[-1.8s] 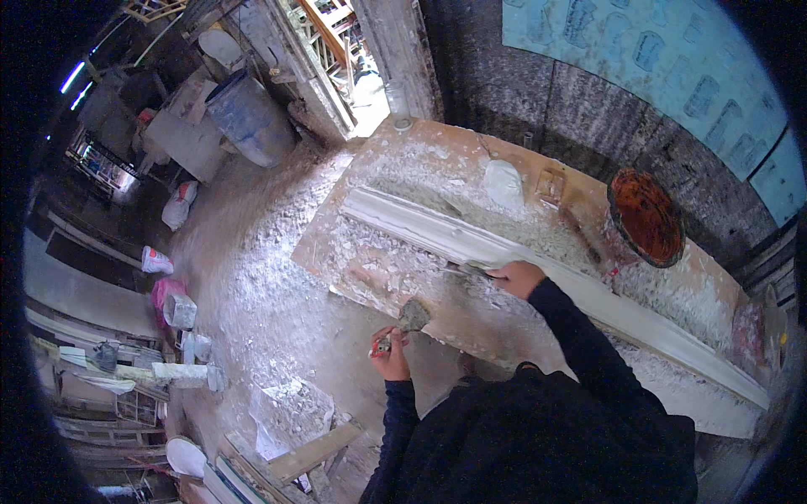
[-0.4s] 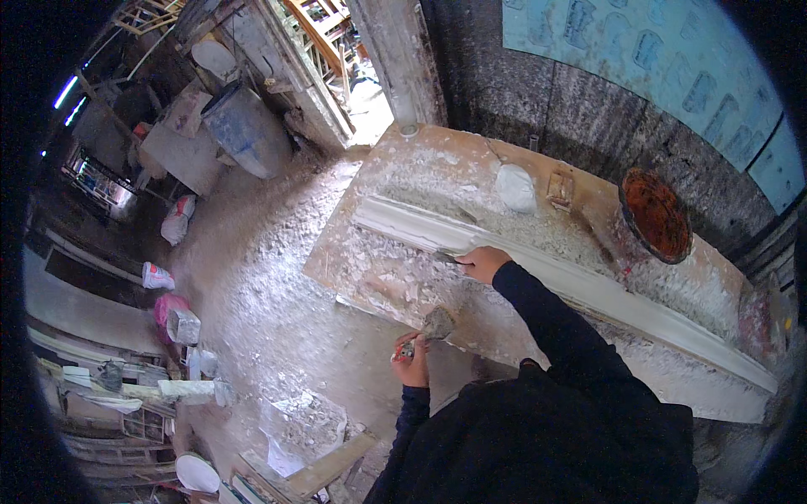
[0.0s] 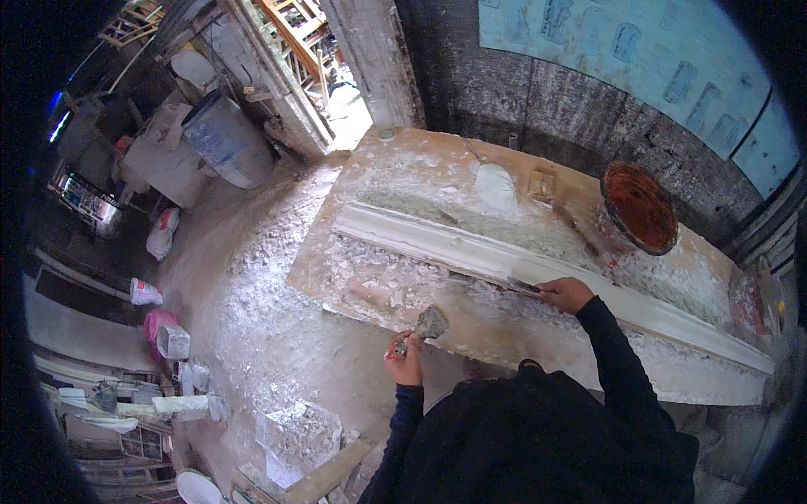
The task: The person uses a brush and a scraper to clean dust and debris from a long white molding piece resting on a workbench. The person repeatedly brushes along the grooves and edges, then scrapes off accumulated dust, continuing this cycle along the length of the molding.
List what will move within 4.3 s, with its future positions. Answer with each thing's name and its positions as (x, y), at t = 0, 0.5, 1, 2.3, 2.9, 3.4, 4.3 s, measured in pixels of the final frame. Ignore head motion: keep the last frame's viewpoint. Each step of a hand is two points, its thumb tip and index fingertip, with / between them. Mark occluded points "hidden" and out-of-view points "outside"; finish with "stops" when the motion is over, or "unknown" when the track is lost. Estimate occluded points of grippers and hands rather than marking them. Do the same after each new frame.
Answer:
dusty paintbrush: (424, 329) (451, 328) (575, 311) (416, 282) (383, 255) (339, 269) (382, 283)
dark metal scraper: (527, 287) (428, 252) (601, 286) (609, 318) (523, 287) (468, 257) (491, 273)
left hand: (412, 335)/(409, 332) (439, 335)/(435, 331) (570, 315)/(567, 311) (416, 288)/(411, 286) (376, 267)/(372, 264) (332, 275)/(330, 273) (372, 289)/(369, 286)
right hand: (540, 294)/(539, 290) (439, 261)/(444, 258) (610, 302)/(604, 302) (620, 335)/(616, 329) (536, 307)/(535, 301) (479, 277)/(474, 259) (507, 281)/(507, 282)

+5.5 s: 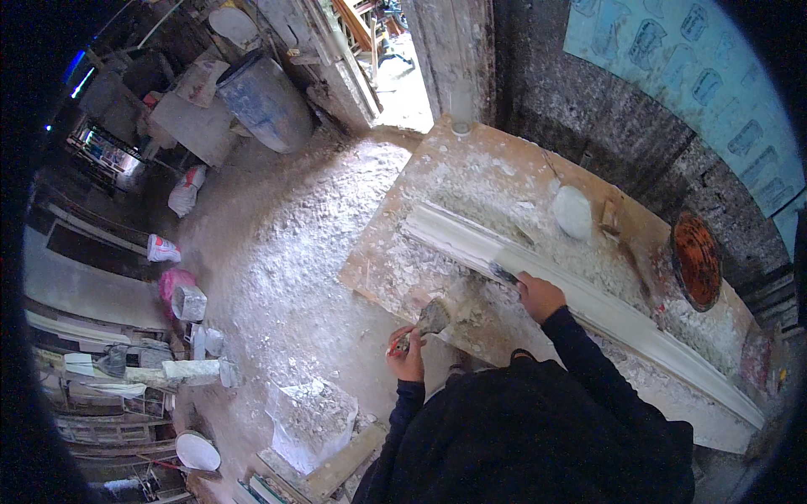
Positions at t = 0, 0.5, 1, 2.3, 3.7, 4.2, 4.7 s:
dark metal scraper: (506, 275) (511, 277) (449, 246) (526, 293) (484, 264) (461, 255) (402, 231)
right hand: (521, 287)/(523, 282) (528, 286)/(529, 282) (467, 255)/(467, 250) (543, 299)/(530, 293) (500, 275)/(488, 267) (475, 266)/(466, 257) (419, 239)/(413, 234)

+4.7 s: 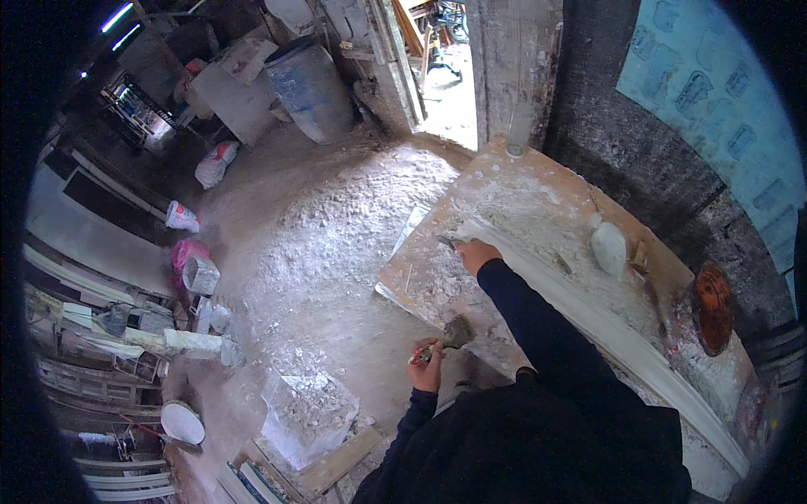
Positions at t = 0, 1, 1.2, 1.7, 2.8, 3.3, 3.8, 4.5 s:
dusty paintbrush: (449, 338) (552, 320) (561, 321) (501, 264) (543, 308) (398, 314) (416, 307) (482, 296)
dark metal scraper: (449, 242) (598, 307) (617, 333) (594, 339) (609, 341) (614, 365) (567, 322) (542, 274)
left hand: (439, 344)/(435, 341) (537, 321)/(536, 318) (551, 318)/(551, 313) (491, 273)/(489, 267) (523, 312)/(522, 305) (393, 319)/(387, 317) (406, 316)/(402, 312) (469, 299)/(466, 294)
right hand: (465, 253)/(458, 246) (597, 323)/(598, 312) (618, 351)/(620, 340) (595, 361)/(598, 349) (610, 361)/(611, 349) (622, 376)/(621, 368) (578, 338)/(575, 331) (551, 291)/(548, 281)

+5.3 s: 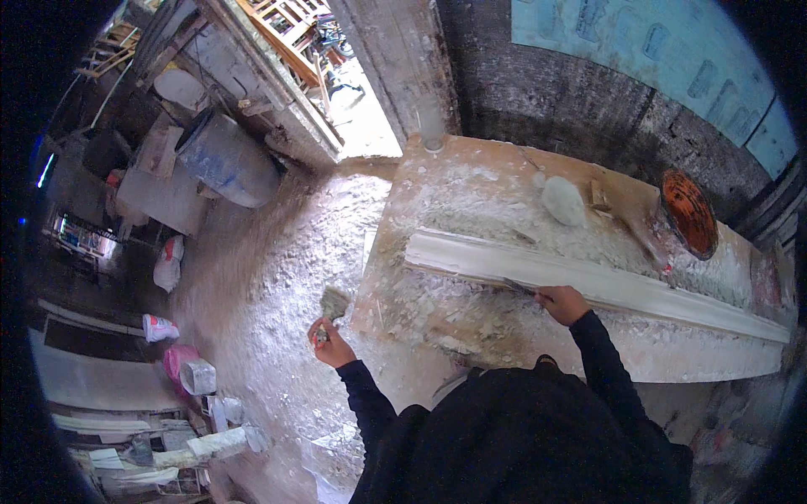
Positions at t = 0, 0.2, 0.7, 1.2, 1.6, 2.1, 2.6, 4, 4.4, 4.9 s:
dusty paintbrush: (330, 309) (346, 328) (361, 343) (489, 287) (339, 296) (355, 351) (346, 356) (375, 341) (486, 277) (411, 271)
dark metal scraper: (522, 287) (500, 280) (403, 244) (543, 280) (532, 300) (507, 287) (444, 274) (467, 297) (533, 282) (551, 299)
left hand: (325, 319)/(321, 320) (339, 337)/(336, 337) (355, 352)/(351, 352) (477, 295)/(474, 289) (335, 307)/(331, 305) (349, 358)/(346, 357) (341, 366)/(337, 365) (370, 352)/(364, 349) (476, 289)/(471, 284) (410, 286)/(405, 281)
right hand: (539, 298)/(537, 293) (518, 287)/(516, 281) (418, 254)/(420, 253) (556, 294)/(552, 292) (543, 309)/(542, 303) (519, 290)/(519, 294) (463, 277)/(464, 281) (483, 303)/(471, 293) (546, 298)/(541, 287) (561, 313)/(556, 298)

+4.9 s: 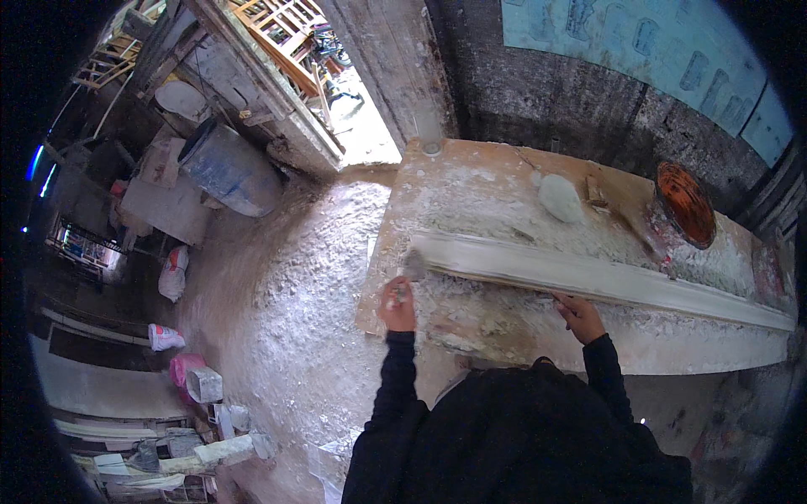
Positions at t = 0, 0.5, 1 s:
dusty paintbrush: (411, 271) (409, 273) (498, 271)
dark metal scraper: (550, 294) (564, 300) (574, 305)
left hand: (411, 286)/(406, 281) (397, 284)/(394, 282) (477, 276)/(474, 273)
right hand: (560, 307)/(555, 293) (573, 316)/(568, 300) (586, 325)/(582, 308)

